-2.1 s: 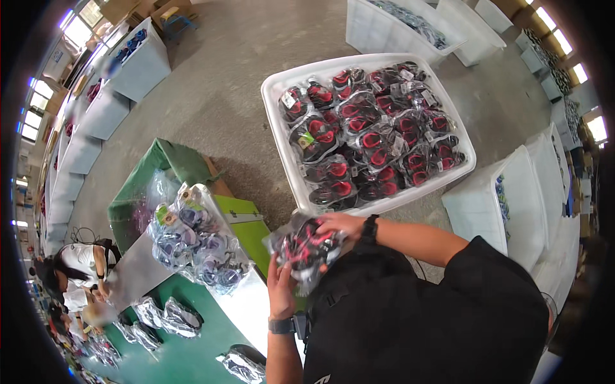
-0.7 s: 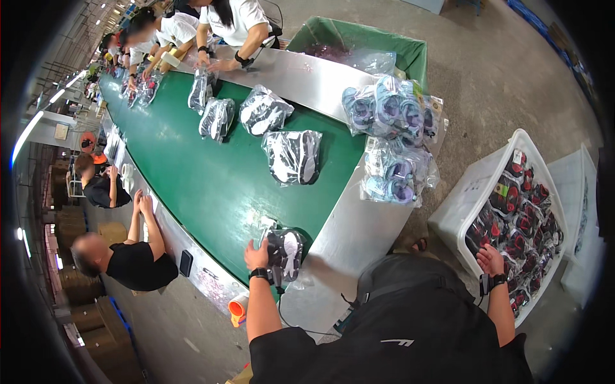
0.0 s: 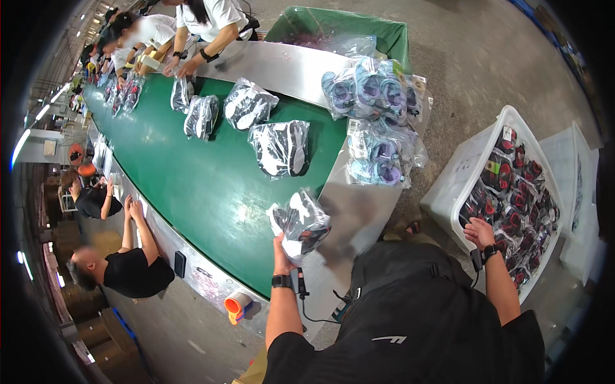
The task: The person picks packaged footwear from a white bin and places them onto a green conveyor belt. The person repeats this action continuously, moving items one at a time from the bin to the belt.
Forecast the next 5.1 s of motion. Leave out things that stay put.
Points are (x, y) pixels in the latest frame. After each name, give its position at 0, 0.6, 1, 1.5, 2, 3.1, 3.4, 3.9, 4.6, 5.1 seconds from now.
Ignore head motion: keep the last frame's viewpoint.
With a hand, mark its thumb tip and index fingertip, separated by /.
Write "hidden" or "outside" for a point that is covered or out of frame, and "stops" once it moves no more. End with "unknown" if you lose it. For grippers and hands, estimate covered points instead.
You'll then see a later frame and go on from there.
bagged black and red sandals: (301, 224) (346, 220) (359, 218) (385, 223) (441, 210) (468, 199) (514, 163) (519, 146) stops
bagged black and red sandals: (281, 148) (281, 148) (281, 148) (281, 148) (281, 148) (281, 148) (281, 148) (281, 148) (307, 155) (304, 163)
left hand: (281, 232)/(296, 227) (307, 244)/(301, 241) (339, 238)/(322, 222) (354, 239)/(340, 217) (426, 223)/(403, 185) (460, 214)/(451, 203) (407, 231)/(393, 221) (363, 245)/(353, 236) (300, 158)/(278, 151) (302, 171)/(282, 171)
right hand: (474, 219)/(472, 218) (471, 222)/(469, 222) (466, 220)/(462, 220) (433, 215)/(424, 210) (462, 217)/(452, 199) (491, 200)/(484, 198) (533, 174)/(525, 168) (497, 194)/(492, 197) (478, 261)/(475, 265) (478, 243)/(477, 244)

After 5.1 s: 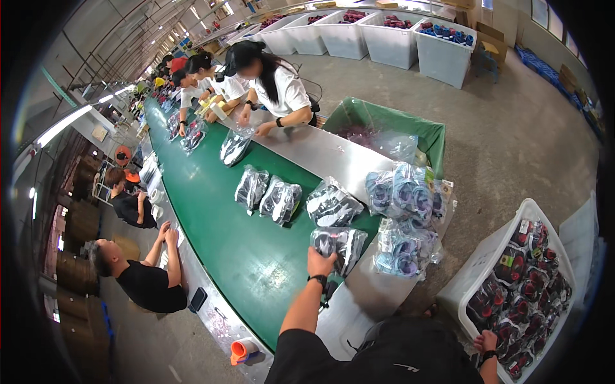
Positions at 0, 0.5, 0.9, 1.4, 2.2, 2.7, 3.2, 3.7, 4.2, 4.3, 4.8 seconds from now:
bagged black and red sandals: (338, 248) (337, 285) (339, 282) (393, 286) (522, 269) (526, 258) stops
bagged black and red sandals: (332, 204) (332, 204) (332, 204) (332, 204) (332, 204) (332, 204) (358, 220) (352, 229) (348, 287) (351, 288) (358, 290)
left hand: (335, 254)/(318, 251) (326, 309)/(321, 299) (327, 289)/(340, 291) (377, 294)/(386, 297) (409, 295)/(407, 290) (366, 292)/(361, 287) (347, 222)/(336, 205) (343, 238)/(327, 229) (328, 306)/(319, 292) (325, 302)/(317, 293) (339, 291)/(328, 285)
right hand: (484, 332)/(483, 332) (475, 320)/(474, 319) (475, 311)/(474, 311) (462, 293)/(454, 287) (532, 283)/(526, 279) (491, 313)/(488, 313) (479, 355)/(477, 355) (476, 353)/(474, 352) (473, 335)/(471, 335) (475, 329)/(473, 328) (478, 315)/(476, 315)

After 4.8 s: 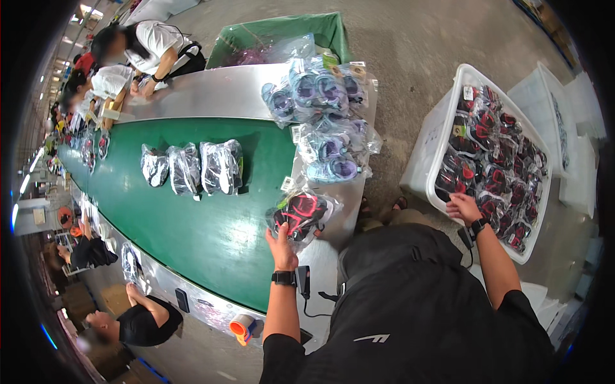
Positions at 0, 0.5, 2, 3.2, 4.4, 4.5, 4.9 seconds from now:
bagged black and red sandals: (302, 216) (383, 207) (477, 159) stops
bagged black and red sandals: (221, 167) (221, 167) (238, 167) (295, 207) (471, 190) (475, 186) (464, 189)
left hand: (286, 225)/(275, 222) (379, 204)/(361, 187) (249, 183)/(234, 179) (287, 223)/(263, 219) (417, 215)/(408, 196) (402, 217)/(393, 201) (356, 229)/(346, 217)
right hand: (452, 196)/(449, 196) (414, 197)/(403, 195) (479, 211)/(477, 211) (448, 205)/(445, 205) (484, 199)/(481, 197) (486, 203)/(481, 200) (464, 211)/(459, 213)

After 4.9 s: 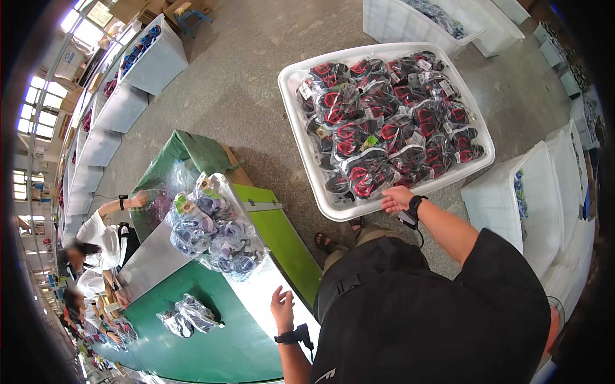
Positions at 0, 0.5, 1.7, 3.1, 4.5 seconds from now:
bagged black and red sandals: (199, 313) (199, 313) (199, 313) (249, 302) (329, 175)
left hand: (291, 292)/(282, 287) (293, 319)/(285, 316) (289, 320)/(285, 319) (252, 326)/(251, 321) (272, 234)/(268, 225)
right hand: (382, 192)/(382, 194) (373, 188)/(372, 179) (364, 181)/(361, 171) (356, 219)/(355, 210) (333, 193)/(345, 173)

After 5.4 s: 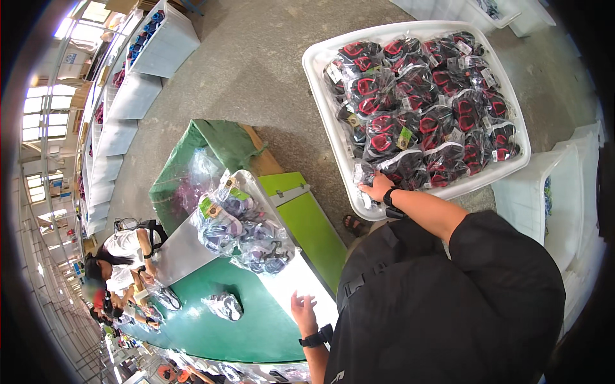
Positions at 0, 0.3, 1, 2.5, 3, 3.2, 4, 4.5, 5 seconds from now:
bagged black and red sandals: (224, 305) (224, 305) (224, 305) (250, 289) (286, 298) (289, 287) (286, 293) (306, 247) (318, 226)
left hand: (307, 295)/(299, 289) (306, 298)/(297, 292) (299, 301)/(290, 296) (252, 297)/(245, 303) (295, 313)/(282, 317) (294, 311)/(291, 312) (276, 311)/(280, 302) (283, 278)/(294, 272) (290, 262)/(303, 249)
right hand: (360, 187)/(377, 173) (362, 188)/(377, 175) (370, 187)/(381, 180) (401, 193)/(402, 185) (396, 185)/(396, 181) (386, 188)/(387, 185) (323, 277)/(309, 258) (306, 298)/(292, 296) (309, 274)/(296, 268)

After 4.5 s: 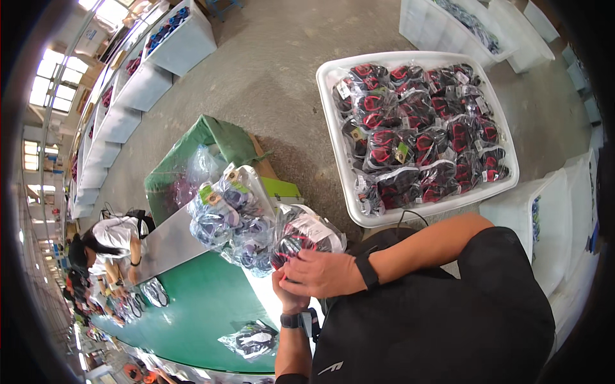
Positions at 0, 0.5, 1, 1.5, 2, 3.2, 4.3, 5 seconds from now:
bagged black and red sandals: (306, 237) (320, 217) (359, 136) (353, 156) (355, 150) (376, 192) hidden hidden
bagged black and red sandals: (252, 340) (252, 340) (252, 340) (252, 340) (252, 340) (256, 343) (258, 332) (271, 317)
left hand: (277, 270)/(289, 265) (287, 252)/(301, 241) (308, 267)/(298, 258) (314, 299)/(307, 295) (314, 312)/(308, 308) (278, 343)/(274, 349) (297, 334)/(282, 332) (290, 317)/(276, 323)
right hand: (303, 284)/(290, 280) (309, 259)/(296, 251) (359, 142)/(366, 124) (348, 160)/(361, 143) (351, 161)/(361, 140) (369, 178)/(368, 161) (355, 196)/(347, 180) (312, 239)/(304, 224)

